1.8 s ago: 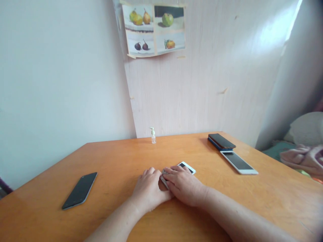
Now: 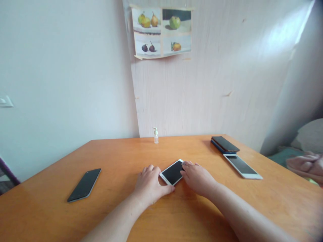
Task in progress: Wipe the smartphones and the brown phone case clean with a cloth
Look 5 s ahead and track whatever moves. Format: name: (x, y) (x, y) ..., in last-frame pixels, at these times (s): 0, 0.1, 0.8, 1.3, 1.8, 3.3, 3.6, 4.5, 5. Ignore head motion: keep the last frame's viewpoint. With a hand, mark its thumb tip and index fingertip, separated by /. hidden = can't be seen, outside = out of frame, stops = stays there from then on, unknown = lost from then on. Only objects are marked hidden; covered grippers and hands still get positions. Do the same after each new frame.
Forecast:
small grey cleaning cloth: (183, 164) (178, 167) (168, 178) (167, 180) (166, 178) hidden hidden hidden hidden
right hand: (183, 172)/(181, 169) (178, 176)/(176, 175) (174, 184)/(172, 192) (173, 183)/(172, 191) (172, 182)/(171, 191) (171, 183)/(163, 179) (178, 173)/(175, 168) (174, 176)/(169, 170) (172, 177)/(167, 171)

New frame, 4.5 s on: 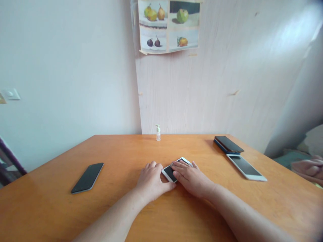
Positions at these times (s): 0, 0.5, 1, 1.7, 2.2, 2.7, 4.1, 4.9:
white smartphone: (176, 169) (177, 169) (178, 168) (177, 171) (177, 171) (177, 170) (173, 170) (169, 170)
small grey cleaning cloth: hidden hidden hidden (183, 159) (184, 161) (184, 165) (181, 166) (178, 174)
left hand: (174, 185)/(163, 176) (173, 184)/(164, 176) (173, 184)/(164, 176) (174, 185)/(164, 175) (175, 186)/(164, 175) (175, 186)/(164, 175) (162, 178)/(161, 173) (166, 172)/(161, 164)
right hand: (176, 173)/(171, 168) (174, 174)/(168, 168) (173, 176)/(166, 170) (182, 168)/(178, 162) (184, 169)/(180, 166) (184, 171)/(181, 169) (184, 169)/(179, 169) (181, 174)/(177, 174)

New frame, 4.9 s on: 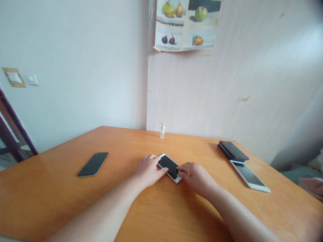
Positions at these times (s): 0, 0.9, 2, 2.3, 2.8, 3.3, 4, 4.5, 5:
white smartphone: (170, 167) (170, 166) (170, 168) (170, 169) (169, 171) (173, 169) (173, 169) (176, 173) (177, 174)
left hand: (167, 169)/(163, 160) (169, 171)/(163, 159) (169, 171)/(164, 160) (167, 170)/(161, 162) (174, 172)/(168, 163) (173, 188)/(173, 162) (170, 182)/(165, 164) (174, 186)/(169, 163) (175, 188)/(168, 164)
right hand: (182, 173)/(178, 172) (177, 177)/(177, 180) (181, 173)/(177, 175) (180, 175)/(179, 178) (180, 171)/(178, 173) (174, 180)/(164, 177) (177, 176)/(173, 168) (181, 173)/(177, 167) (182, 171)/(178, 166)

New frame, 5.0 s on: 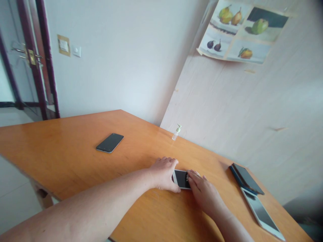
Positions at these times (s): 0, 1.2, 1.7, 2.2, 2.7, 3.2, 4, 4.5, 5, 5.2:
left hand: (181, 194)/(178, 166) (182, 194)/(179, 164) (182, 194)/(178, 167) (183, 193)/(178, 168) (181, 192)/(178, 168) (181, 194)/(178, 168) (181, 194)/(178, 170) (185, 199)/(179, 174) stops
right hand: (190, 179)/(186, 172) (197, 177)/(190, 175) (192, 176)/(189, 177) (188, 183)/(182, 176) (185, 183)/(179, 173) (189, 179)/(184, 172) (194, 177)/(194, 178) (192, 177)/(192, 181) (189, 177)/(187, 179) (189, 177)/(186, 178)

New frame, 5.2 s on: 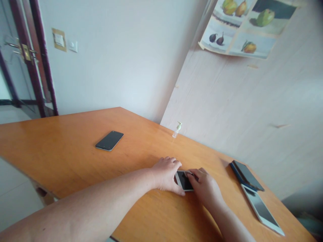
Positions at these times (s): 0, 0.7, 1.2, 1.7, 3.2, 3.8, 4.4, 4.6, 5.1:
small grey cleaning cloth: (188, 173) (180, 174) (181, 176) (181, 179) (186, 180) (186, 183) (188, 184) (200, 182) (200, 183)
right hand: (190, 174)/(187, 176) (183, 176)/(178, 177) (184, 178)/(182, 180) (184, 179)/(187, 184) (190, 181)/(193, 185) (188, 184)/(190, 187) (190, 187)/(193, 189) (201, 182)/(207, 188) (201, 183)/(206, 189)

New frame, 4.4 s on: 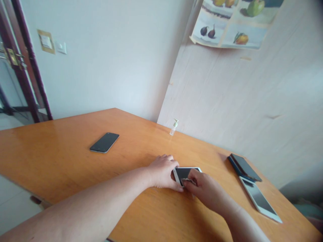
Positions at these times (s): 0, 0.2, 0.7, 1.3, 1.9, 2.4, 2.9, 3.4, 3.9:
small grey cleaning cloth: (186, 181) (198, 177) (199, 179) (202, 175) (196, 174) (189, 176) stops
right hand: (188, 183)/(191, 185) (199, 177)/(205, 183) (199, 179)/(205, 184) (202, 173)/(209, 181) (197, 174)/(202, 180) (191, 176)/(195, 181) (191, 176)/(195, 180) (193, 175)/(198, 180) (191, 176)/(195, 181)

